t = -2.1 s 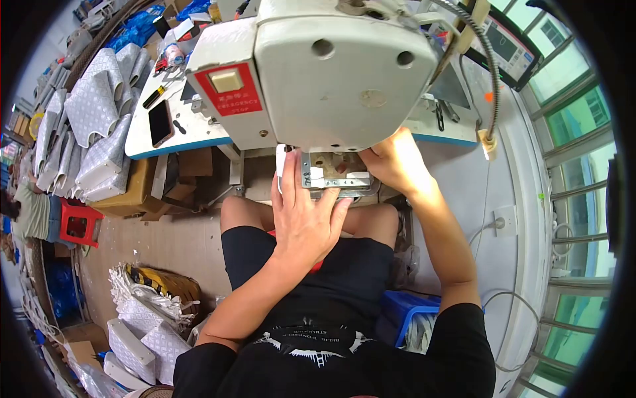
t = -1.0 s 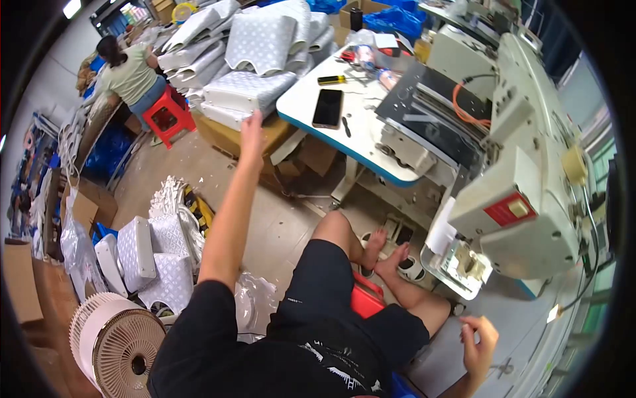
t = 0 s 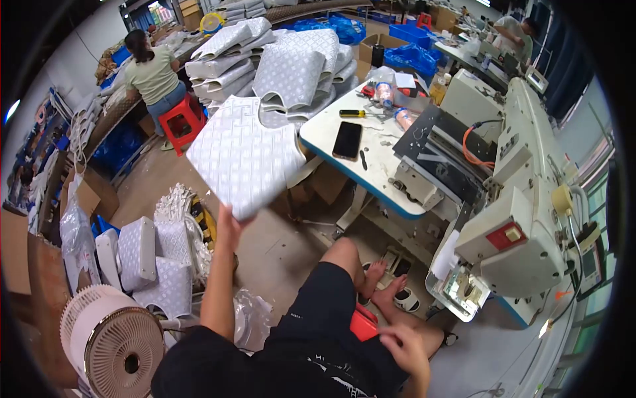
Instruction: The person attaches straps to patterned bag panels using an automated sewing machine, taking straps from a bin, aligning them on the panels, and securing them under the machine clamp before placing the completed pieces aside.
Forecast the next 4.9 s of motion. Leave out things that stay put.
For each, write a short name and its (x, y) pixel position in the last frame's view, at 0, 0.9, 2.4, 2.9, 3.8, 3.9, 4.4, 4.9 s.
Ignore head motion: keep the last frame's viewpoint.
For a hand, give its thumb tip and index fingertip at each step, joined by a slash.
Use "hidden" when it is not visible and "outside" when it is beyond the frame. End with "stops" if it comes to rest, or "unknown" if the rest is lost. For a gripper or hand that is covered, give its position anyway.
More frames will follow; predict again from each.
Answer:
white patterned bag body: (244, 157) (375, 335) (412, 332) (417, 328) (414, 329) (414, 329) (403, 327) (404, 330)
left hand: (229, 204)/(235, 192) (368, 379)/(372, 368) (437, 284)/(427, 271) (437, 283)/(426, 270) (437, 284)/(420, 273) (436, 284)/(420, 273) (428, 279)/(426, 265) (436, 288)/(420, 271)
right hand: (383, 340)/(383, 331) (404, 374)/(404, 361) (476, 312)/(481, 311) (478, 311)/(481, 310) (471, 314)/(471, 311) (471, 314)/(471, 309) (476, 314)/(473, 311) (472, 311)/(464, 311)

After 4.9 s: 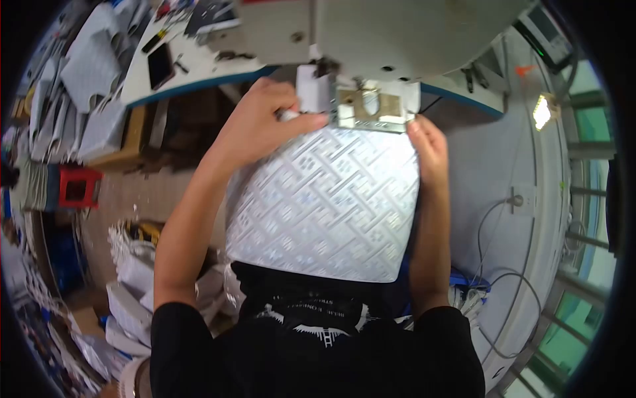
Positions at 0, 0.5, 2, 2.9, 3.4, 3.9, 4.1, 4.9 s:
white bag strap: hidden (378, 101) (379, 104) (376, 102) (377, 104) (372, 100) (365, 92) hidden
left hand: (321, 129)/(286, 123) (343, 136)/(328, 105) (368, 152)/(365, 115) (337, 92)/(330, 77) (367, 142)/(365, 112) (368, 140)/(371, 109) (363, 132)/(367, 100) (358, 132)/(355, 98)
right hand: (410, 125)/(401, 131) (411, 78)/(419, 72) (378, 89)/(376, 80) (378, 90)/(370, 75) (375, 92)/(373, 80) (376, 97)/(375, 73) (379, 94)/(377, 70) (385, 102)/(392, 95)

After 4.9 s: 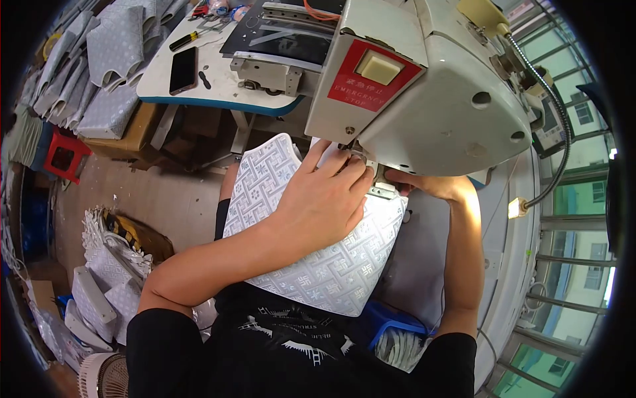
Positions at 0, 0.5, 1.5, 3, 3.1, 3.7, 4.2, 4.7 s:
white patterned bag body: (313, 251) (319, 242) (313, 238) (320, 245) (320, 247) (319, 245) (303, 232) (301, 234)
left hand: (362, 200)/(367, 171) (348, 191)/(357, 155) (229, 210)/(236, 182) (282, 203)/(271, 149) (304, 186)/(304, 151) (316, 182)/(296, 171) (235, 187)/(242, 165) (227, 284)/(227, 230)
right hand: (388, 174)/(394, 168) (402, 155)/(404, 149) (452, 178)/(458, 161) (403, 195)/(406, 198) (402, 196)/(405, 199) (401, 196)/(404, 199) (531, 204)/(533, 197) (551, 108)/(563, 92)

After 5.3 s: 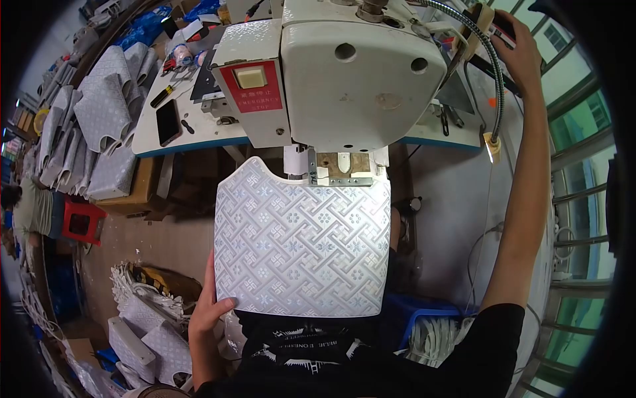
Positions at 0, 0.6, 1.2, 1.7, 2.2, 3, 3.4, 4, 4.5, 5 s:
white patterned bag body: (302, 247) (305, 240) (310, 234) (307, 233) (329, 233) (319, 232) (319, 236) (320, 249) stops
left hand: (231, 302)/(219, 250) (227, 295)/(219, 249) (219, 286)/(226, 249) (221, 172)/(246, 172) (249, 179)/(273, 182) (235, 105)/(241, 30) (225, 95)/(237, 32) (263, 72)/(239, 41) (215, 107)/(243, 35) (225, 96)/(248, 31)
right hand: (495, 32)/(500, 12) (496, 34)/(500, 12) (495, 33)/(502, 11) (401, 168)/(375, 174) (395, 154)/(380, 175) (382, 159)/(383, 178) (380, 161)/(382, 176) (383, 174)/(383, 183) (392, 183)/(380, 180) (398, 197)/(386, 189)

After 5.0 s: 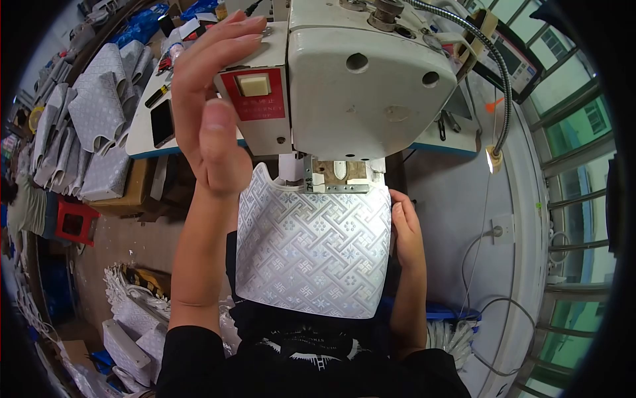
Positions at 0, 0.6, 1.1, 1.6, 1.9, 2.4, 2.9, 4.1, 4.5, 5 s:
left hand: (225, 103)/(251, 33) (208, 110)/(239, 34) (199, 116)/(228, 35) (210, 122)/(237, 38) (215, 119)/(236, 37) (222, 119)/(239, 38) (228, 107)/(240, 34) (230, 106)/(237, 34) (236, 106)/(235, 38) (249, 113)/(250, 35)

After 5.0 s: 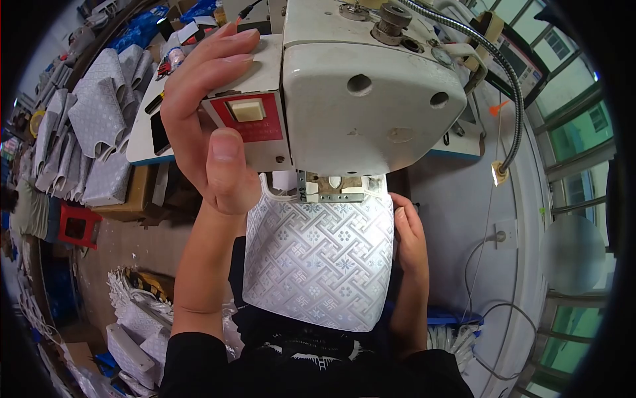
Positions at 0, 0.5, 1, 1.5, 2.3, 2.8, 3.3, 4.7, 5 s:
white patterned bag body: (318, 262) (311, 257) (314, 260) (311, 267) (330, 276) (344, 278) (331, 265) stops
white bag strap: (335, 182) (335, 182) (335, 182) (335, 182) (335, 182) (461, 168) (417, 257) (493, 212) (502, 195)
left hand: (225, 140)/(226, 52) (225, 239)/(244, 225) (257, 289)/(240, 247) (258, 296)/(234, 246) (286, 310)/(252, 254) (301, 301)/(273, 240) (360, 346)/(382, 308) (382, 288)/(376, 289) (383, 273)/(376, 287)
right hand: (397, 208)/(385, 198) (414, 224)/(412, 194) (451, 160)/(453, 100) (476, 131)/(443, 91) (417, 220)/(410, 222) (477, 124)/(456, 117) (410, 349)/(401, 335) (439, 241)/(435, 220) (400, 265)/(392, 253)

